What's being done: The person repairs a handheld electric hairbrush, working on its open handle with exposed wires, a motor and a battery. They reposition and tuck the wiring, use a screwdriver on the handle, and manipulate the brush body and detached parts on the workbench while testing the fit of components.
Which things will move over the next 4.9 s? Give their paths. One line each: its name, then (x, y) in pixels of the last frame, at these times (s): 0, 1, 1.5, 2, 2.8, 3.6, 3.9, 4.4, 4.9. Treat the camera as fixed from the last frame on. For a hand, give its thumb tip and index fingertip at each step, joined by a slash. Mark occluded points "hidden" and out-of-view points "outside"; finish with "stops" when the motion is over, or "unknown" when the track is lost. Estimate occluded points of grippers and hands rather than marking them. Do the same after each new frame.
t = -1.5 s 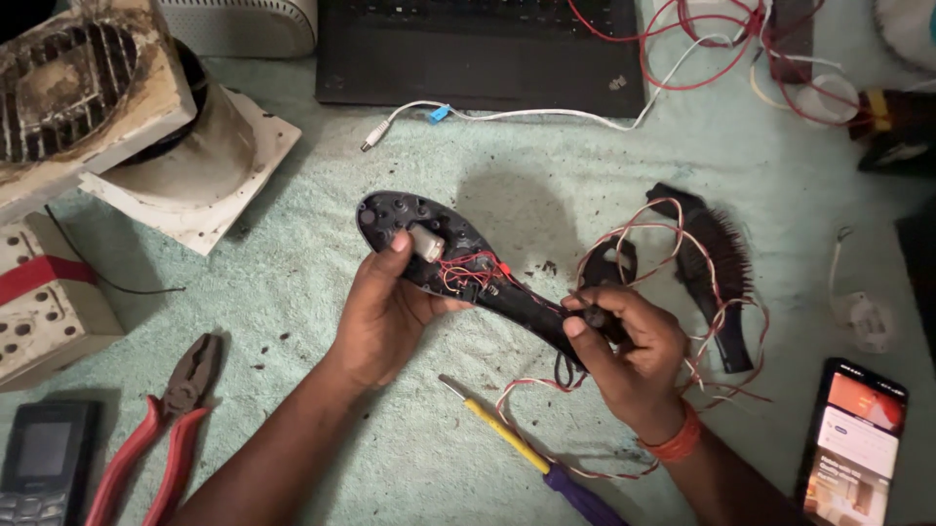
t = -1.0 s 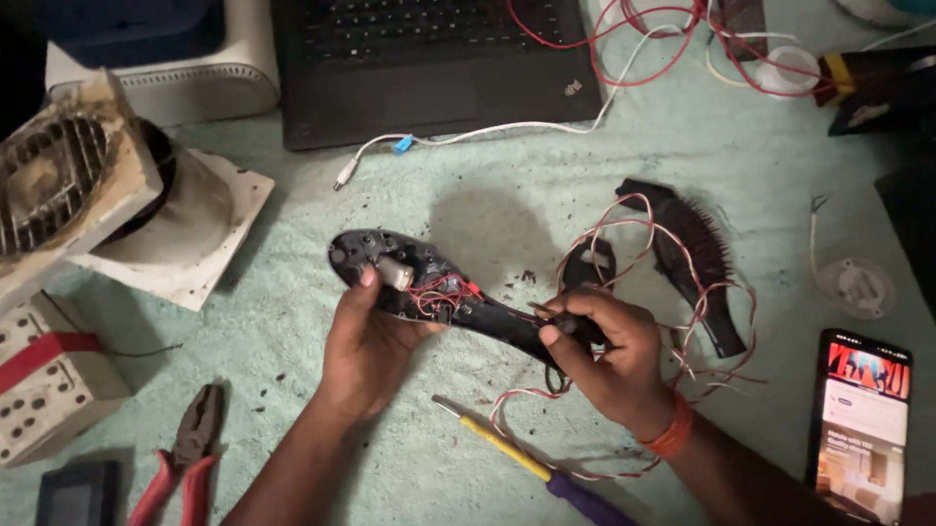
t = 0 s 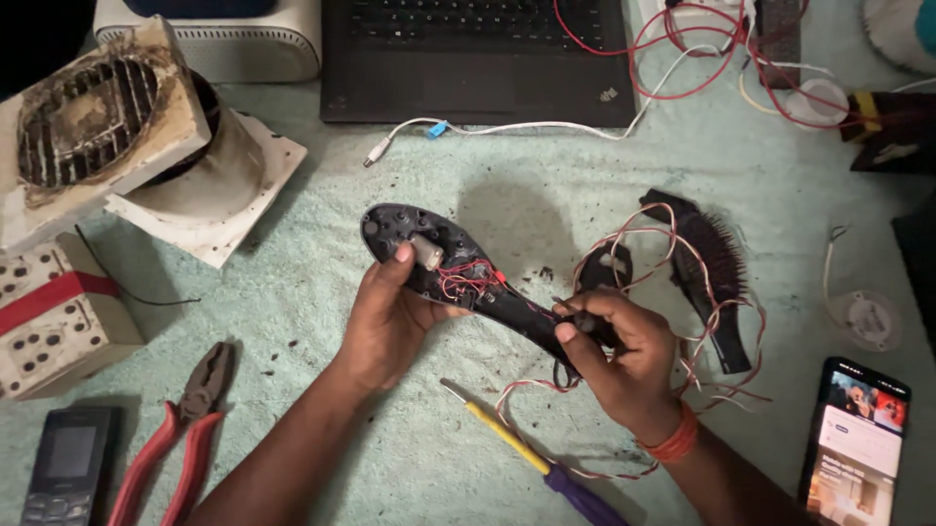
open black electric hairbrush body: (472, 282) (469, 284) (473, 293) (475, 292) (480, 286) (494, 301) (495, 303) (494, 295) (503, 284)
black-handled screwdriver: (586, 321) (585, 330) (573, 386) (567, 375) (563, 335) (559, 349) (554, 350) (559, 338) (562, 322)
left hand: (402, 248)/(454, 247) (472, 309)/(466, 258) (468, 311)/(440, 216) (468, 307)/(446, 220) (479, 308)/(428, 204) (487, 325)/(452, 207) (485, 330)/(449, 208) (482, 326)/(451, 220) (486, 327)/(455, 206)
right hand: (563, 327)/(569, 311) (559, 334)/(566, 316) (567, 415)/(554, 355) (565, 396)/(550, 355) (549, 352)/(551, 316) (529, 360)/(538, 313) (528, 362)/(543, 316) (537, 344)/(540, 306) (540, 334)/(545, 284)

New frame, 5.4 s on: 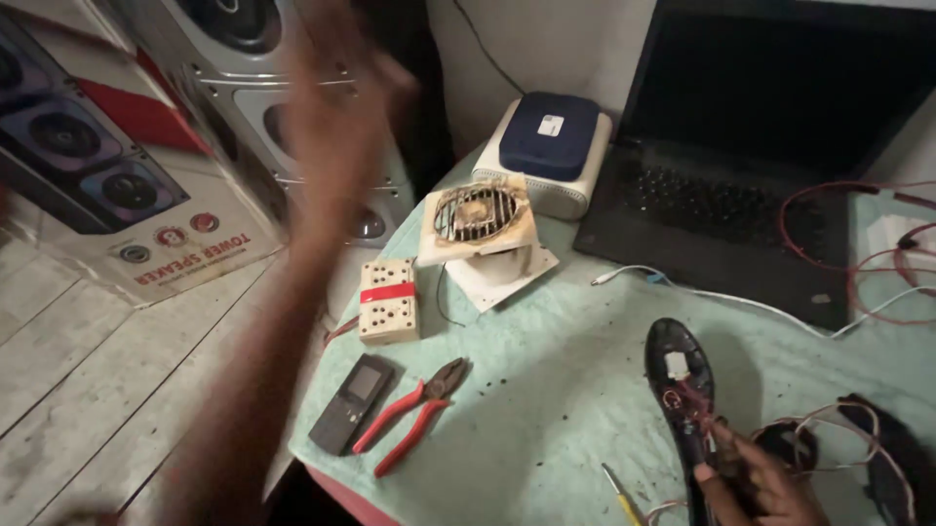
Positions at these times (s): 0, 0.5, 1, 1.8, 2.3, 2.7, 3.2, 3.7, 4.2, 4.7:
open black electric hairbrush body: (690, 412) (680, 417) (678, 410) (719, 430) (694, 436) (669, 424) (661, 412) (663, 413) (665, 416) (669, 420)
black-handled screwdriver: hidden hidden hidden (767, 508) (773, 521) (767, 518) (770, 499) outside outside outside
left hand: (408, 97)/(359, 37) (370, 49)/outside (445, 129)/(380, 23) (685, 411)/(711, 406) (677, 460)/(691, 405) (663, 432)/(671, 404) (663, 441)/(663, 400) stops
right hand: (705, 478)/(720, 433) (698, 470)/(701, 432) (700, 466)/(723, 438) (725, 497)/(754, 457) (750, 522)/(763, 485) (726, 506)/(744, 481) (765, 512)/(777, 472) (741, 515)/(737, 480) (758, 518)/(759, 485) (766, 522)/(764, 483)

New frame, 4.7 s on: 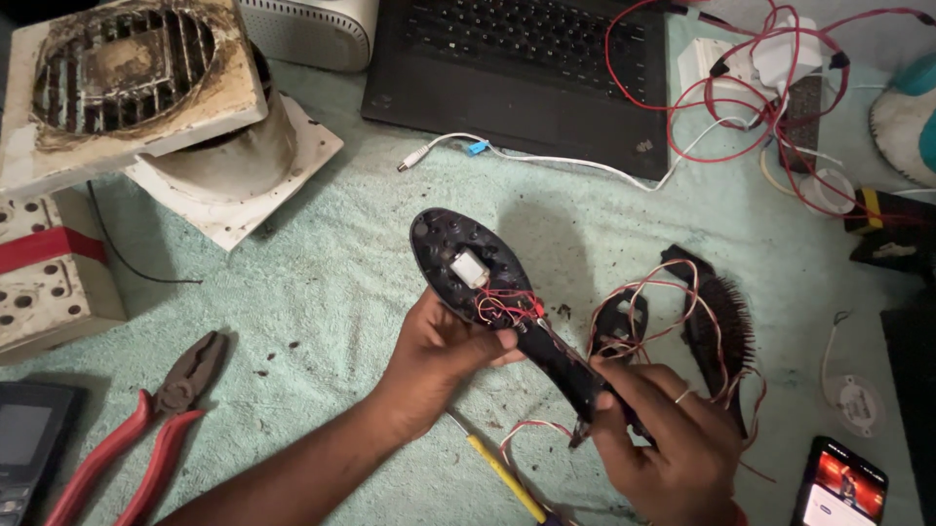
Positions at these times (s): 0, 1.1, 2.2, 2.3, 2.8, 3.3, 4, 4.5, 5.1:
open black electric hairbrush body: (506, 310) (508, 307) (521, 317) stops
black-handled screwdriver: (629, 411) (669, 393) (677, 409) (678, 400) (680, 404) (666, 407) (672, 330) (674, 344) (670, 357)
left hand: (508, 338)/(499, 290) (510, 338)/(502, 290) (525, 348)/(523, 305) (525, 349)/(520, 304) (524, 350)/(519, 305) (525, 352)/(519, 303) (525, 349)/(518, 304) (519, 347)/(513, 306) (518, 347)/(510, 304)
right hand: (607, 392)/(606, 357) (689, 463)/(692, 381) (605, 361)/(647, 363) (607, 357)/(644, 359) (614, 358)/(647, 363) (607, 358)/(637, 359) (603, 326)/(629, 316) (620, 334)/(643, 320) (610, 338)/(637, 332)

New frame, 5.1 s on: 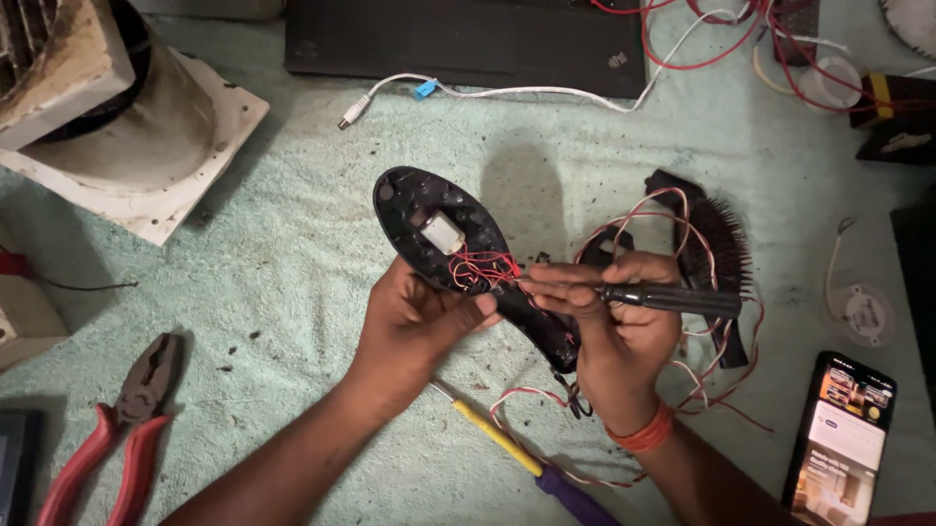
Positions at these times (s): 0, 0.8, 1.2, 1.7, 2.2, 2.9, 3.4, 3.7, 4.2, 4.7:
open black electric hairbrush body: (481, 269) (479, 267) (472, 263) (418, 254) (421, 272) (446, 240) (434, 215) (420, 221) (426, 250) (436, 248)
black-handled screwdriver: (648, 295) (629, 331) (662, 335) (694, 348) (522, 288) (500, 279) (534, 285) (488, 344) (622, 264) (602, 251)
left hand: (485, 302)/(472, 257) (485, 304)/(472, 254) (485, 304)/(467, 256) (482, 317)/(431, 217) (409, 230)/(413, 218) (407, 226)/(419, 209) (393, 234)/(394, 202) (411, 241)/(416, 173) (367, 224)/(449, 216) (369, 210)/(450, 219)
right hand: (582, 281)/(612, 272) (555, 296)/(587, 284) (583, 302)/(625, 288) (668, 323)/(678, 296) (585, 281)/(563, 268) (544, 294)/(534, 271) (498, 362)/(498, 296) (533, 330)/(515, 287) (594, 290)/(575, 305) (574, 282)/(537, 285)

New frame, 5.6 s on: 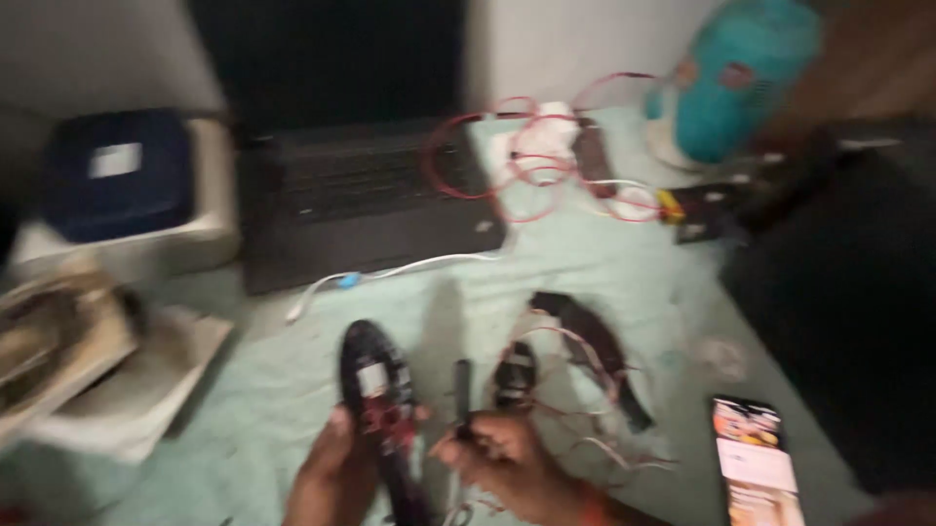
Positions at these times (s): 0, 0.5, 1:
open black electric hairbrush body: (388, 424) (379, 439) (369, 456)
black-handled screwdriver: (464, 409) (436, 421) (454, 436)
right hand: (450, 452)/(442, 456) (442, 464)/(434, 465) (441, 486)/(429, 481)

